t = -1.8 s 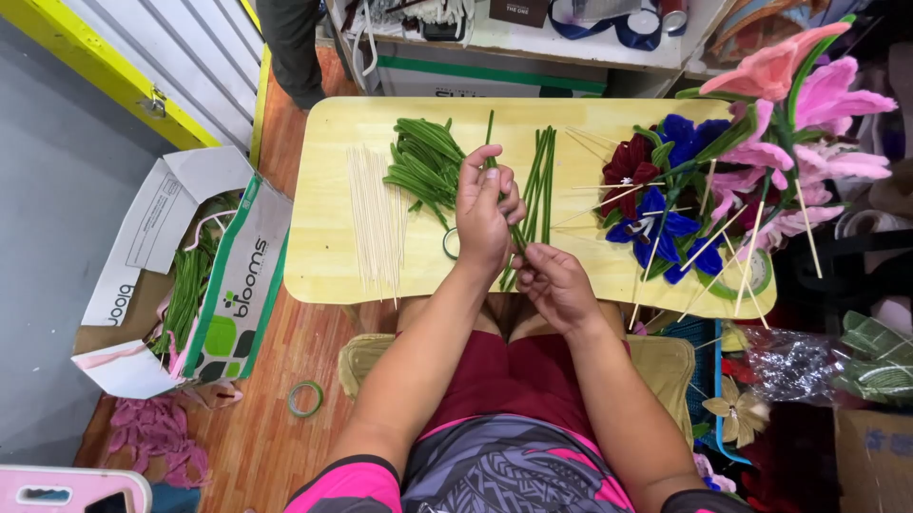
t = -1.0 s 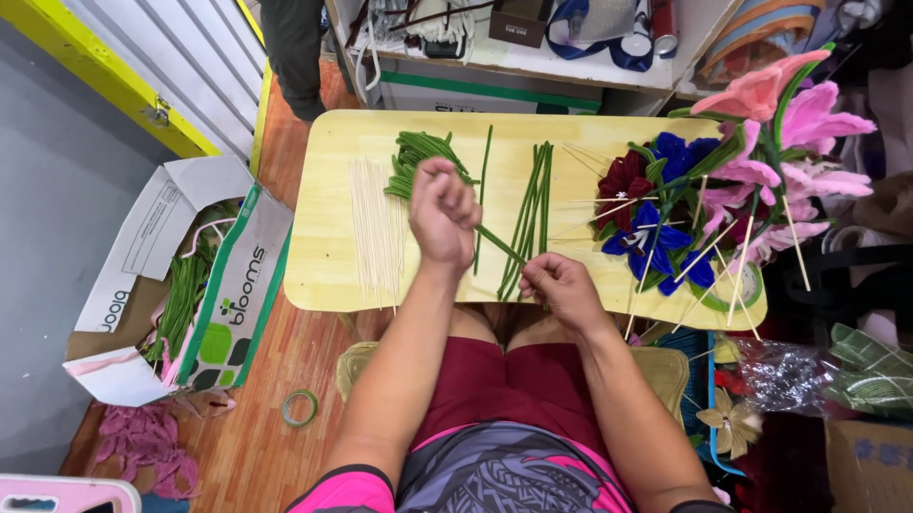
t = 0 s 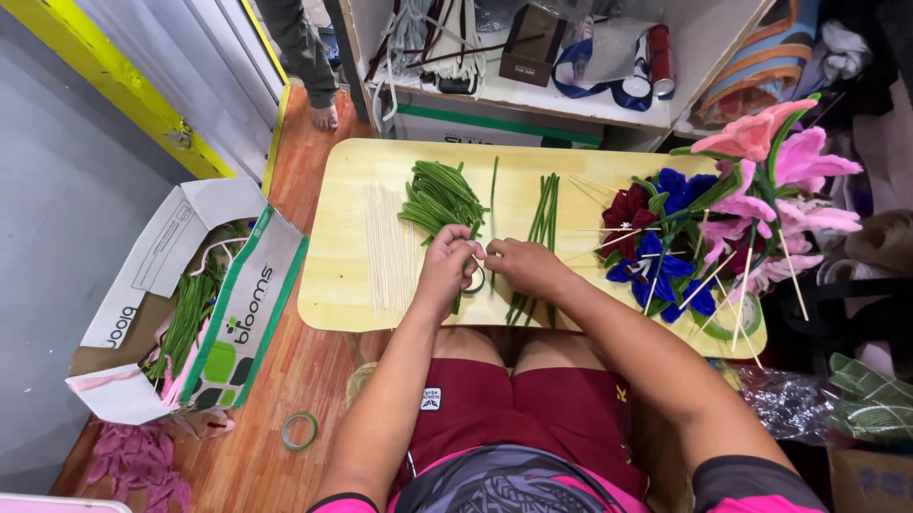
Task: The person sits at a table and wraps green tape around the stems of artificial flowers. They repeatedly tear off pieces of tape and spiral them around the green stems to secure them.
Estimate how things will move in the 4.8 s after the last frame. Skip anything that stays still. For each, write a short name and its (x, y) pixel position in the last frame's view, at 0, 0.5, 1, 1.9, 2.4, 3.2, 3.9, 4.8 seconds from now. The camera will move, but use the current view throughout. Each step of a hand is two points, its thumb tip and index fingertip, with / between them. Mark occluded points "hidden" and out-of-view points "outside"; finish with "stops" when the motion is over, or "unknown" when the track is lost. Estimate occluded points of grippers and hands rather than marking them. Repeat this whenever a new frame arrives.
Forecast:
folded green pipe-cleaner leaf: (465, 274) (480, 259) (513, 259) (541, 282) (468, 226) (508, 266) (538, 288) (545, 289)
single green pipe cleaner: (494, 214) (532, 201) (575, 253) (601, 371) (542, 269) (613, 317) (576, 331) (571, 334)
left hand: (474, 244)/(472, 234) (492, 236)/(484, 228) (521, 228)/(525, 230) (557, 274)/(560, 269) (479, 223)/(479, 212) (544, 260)/(540, 253) (561, 286)/(561, 283) (570, 284)/(572, 284)
right hand: (502, 264)/(492, 267) (543, 221)/(536, 221) (579, 262)/(578, 259) (572, 283)/(571, 274) (597, 319)/(595, 300) (704, 261)/(725, 236) (576, 268)/(569, 255) (577, 264)/(569, 247)

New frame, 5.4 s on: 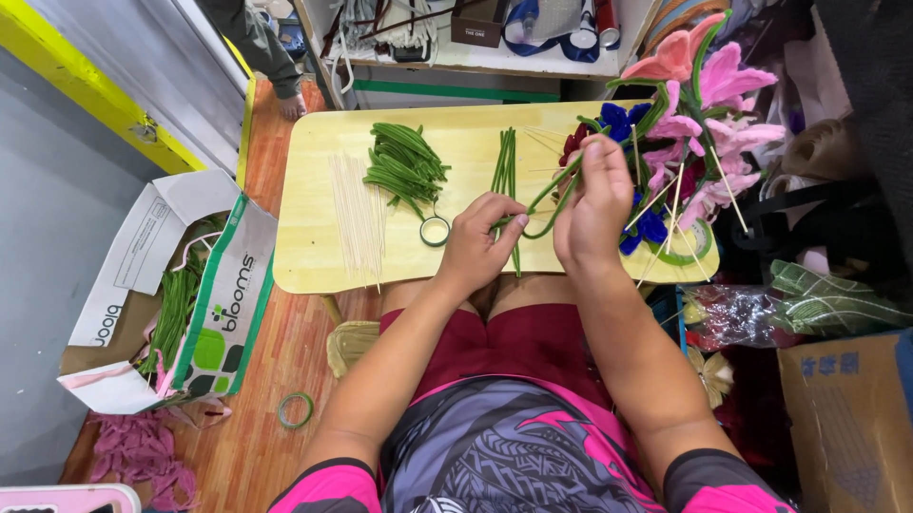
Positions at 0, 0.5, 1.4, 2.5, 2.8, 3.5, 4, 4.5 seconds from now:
folded green pipe-cleaner leaf: (501, 224) (503, 223) (473, 213) (477, 275) (471, 270) (457, 266) (457, 233) (470, 268)
single green pipe cleaner: (551, 197) (567, 176) (507, 194) (495, 243) (497, 237) (491, 238) (489, 228) (447, 196)
left hand: (523, 215)/(527, 214) (514, 210)/(521, 207) (489, 209)/(487, 210) (499, 263)/(492, 235) (498, 235)/(500, 228) (494, 232)/(497, 232) (490, 226)/(493, 227) (485, 220)/(486, 229)
right hand: (601, 145)/(591, 145) (644, 130)/(637, 126) (502, 202)/(500, 181) (506, 229)/(501, 231) (511, 226)/(507, 230) (508, 235)/(502, 239) (501, 228)/(497, 231) (492, 221)/(492, 218)

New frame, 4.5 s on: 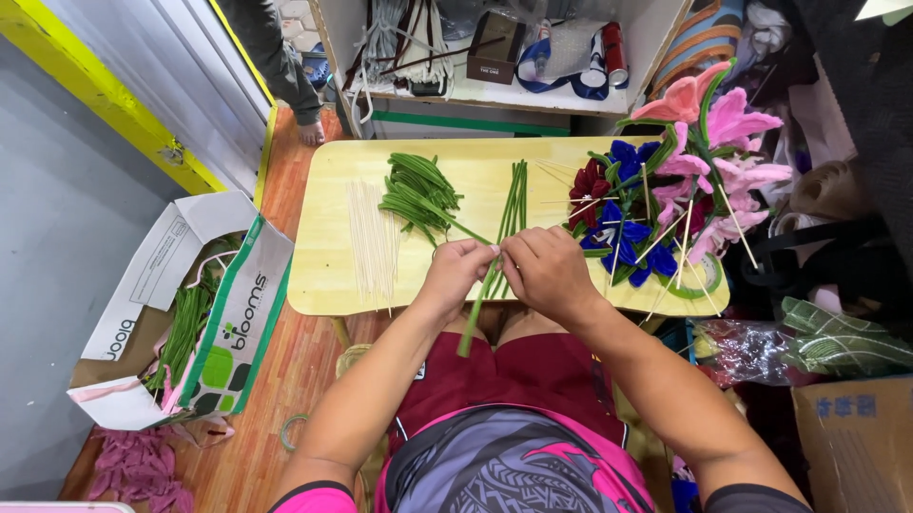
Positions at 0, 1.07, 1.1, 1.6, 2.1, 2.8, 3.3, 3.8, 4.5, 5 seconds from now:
folded green pipe-cleaner leaf: (479, 296) (495, 289) (490, 297) (507, 307) (491, 281) (502, 242) (516, 254) (517, 250) (512, 266) (498, 261)
single green pipe cleaner: (459, 225) (493, 204) (500, 184) (483, 211) (491, 184) hidden hidden hidden hidden hidden
left hand: (495, 249)/(496, 258) (502, 256)/(505, 255) (503, 255)/(509, 250) (507, 253)/(508, 250) (503, 247)/(507, 247) (489, 229)/(489, 230) (494, 232)/(496, 223) (498, 234)/(500, 233) (488, 229)/(490, 225) (489, 230)/(488, 228)
right hand: (502, 251)/(503, 249) (513, 248)/(513, 248) (516, 246)/(516, 246) (515, 255)/(514, 259) (511, 247)/(511, 248) (506, 240)/(502, 239) (514, 232)/(509, 228) (507, 243)/(503, 241) (511, 252)/(496, 255) (504, 252)/(493, 261)

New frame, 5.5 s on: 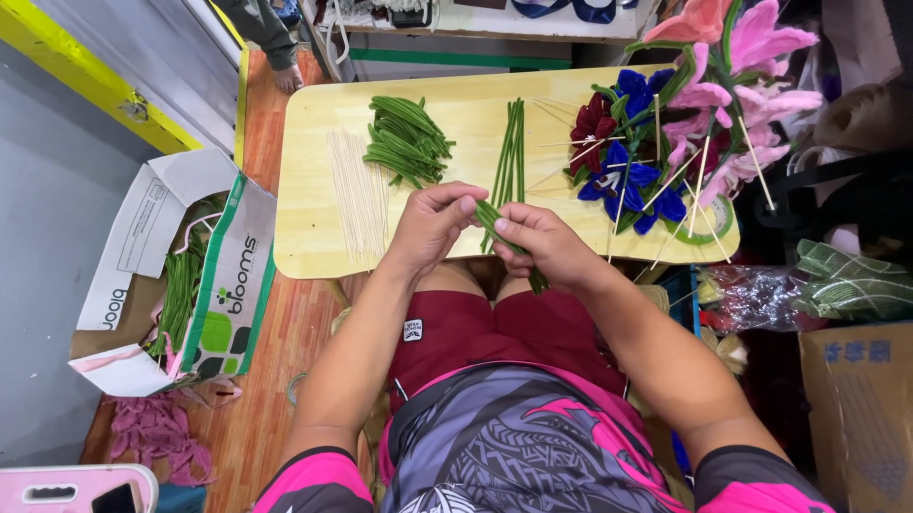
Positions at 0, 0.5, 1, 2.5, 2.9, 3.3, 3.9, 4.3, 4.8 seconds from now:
folded green pipe-cleaner leaf: (499, 232) (484, 233) (488, 223) (482, 180) (470, 174) (476, 178) (493, 244) (491, 242) (497, 218)
left hand: (477, 198)/(484, 189) (454, 187)/(461, 191) (459, 184)/(464, 188) (493, 235)/(515, 181) (499, 235)/(512, 175) (522, 239)/(514, 181) (494, 243)/(494, 242) (497, 239)/(498, 241) (485, 221)/(482, 231)
right hand: (496, 222)/(493, 235) (494, 235)/(482, 240) (501, 231)/(496, 242) (515, 221)/(537, 177) (515, 199)/(516, 189) (520, 198)/(521, 194) (498, 244)/(501, 240) (497, 240)/(499, 232) (519, 217)/(517, 220)

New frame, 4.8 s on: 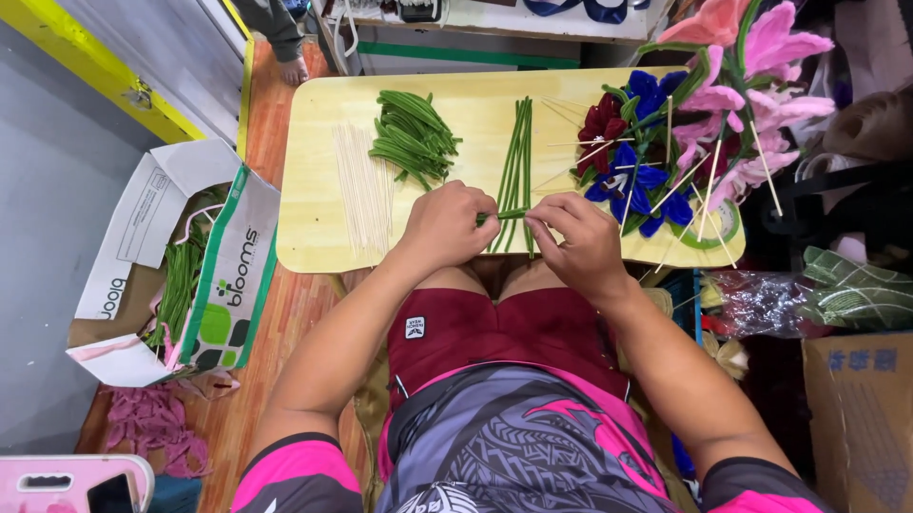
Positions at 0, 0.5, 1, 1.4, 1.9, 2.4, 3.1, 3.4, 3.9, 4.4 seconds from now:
left hand: (494, 219)/(490, 228) (498, 220)/(491, 228) (507, 212)/(514, 215) (511, 226)/(501, 228) (499, 204)/(504, 205) (504, 228)/(485, 237) (500, 216)/(488, 228) (504, 220)/(489, 232) (500, 223)/(497, 235) (502, 226)/(489, 233)
right hand: (529, 215)/(527, 218) (517, 226)/(522, 230) (519, 219)/(521, 224) (523, 215)/(517, 211) (513, 211)/(512, 217) (509, 222)/(506, 222) (507, 219)/(509, 205) (509, 231)/(510, 239) (518, 218)/(515, 219) (514, 227)/(510, 225)

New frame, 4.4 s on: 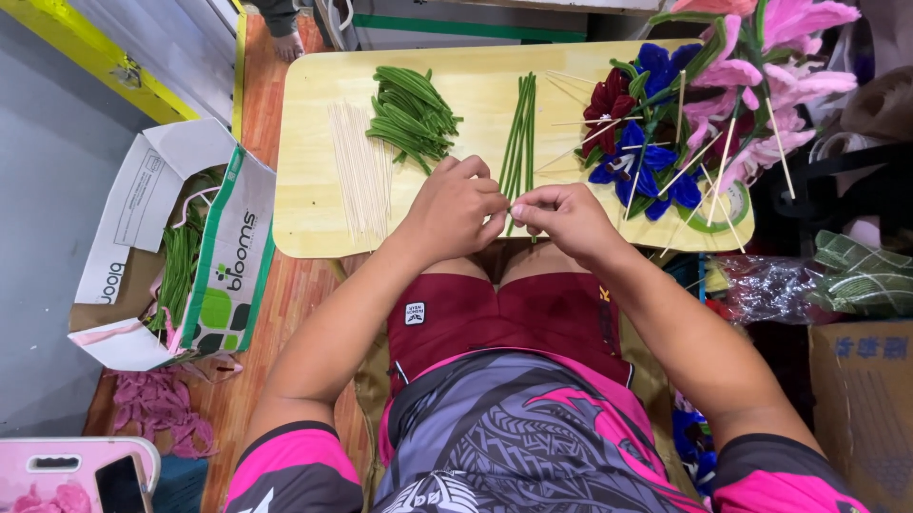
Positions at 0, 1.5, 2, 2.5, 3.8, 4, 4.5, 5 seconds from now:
folded green pipe-cleaner leaf: (509, 211) (489, 184) (486, 184) (500, 162) (428, 131) stops
left hand: (506, 208)/(492, 216) (486, 161)/(483, 157) (512, 184)/(515, 189) (405, 142)/(411, 138) (514, 184)/(515, 178) (506, 184)/(509, 178) (502, 200)/(508, 182) (509, 191)/(511, 176)
right hand: (517, 209)/(513, 207) (515, 222)/(509, 240) (518, 220)/(511, 236) (519, 198)/(516, 209) (510, 187)/(514, 195) (516, 184)/(516, 195) (516, 180)/(520, 191) (524, 180)/(523, 181)

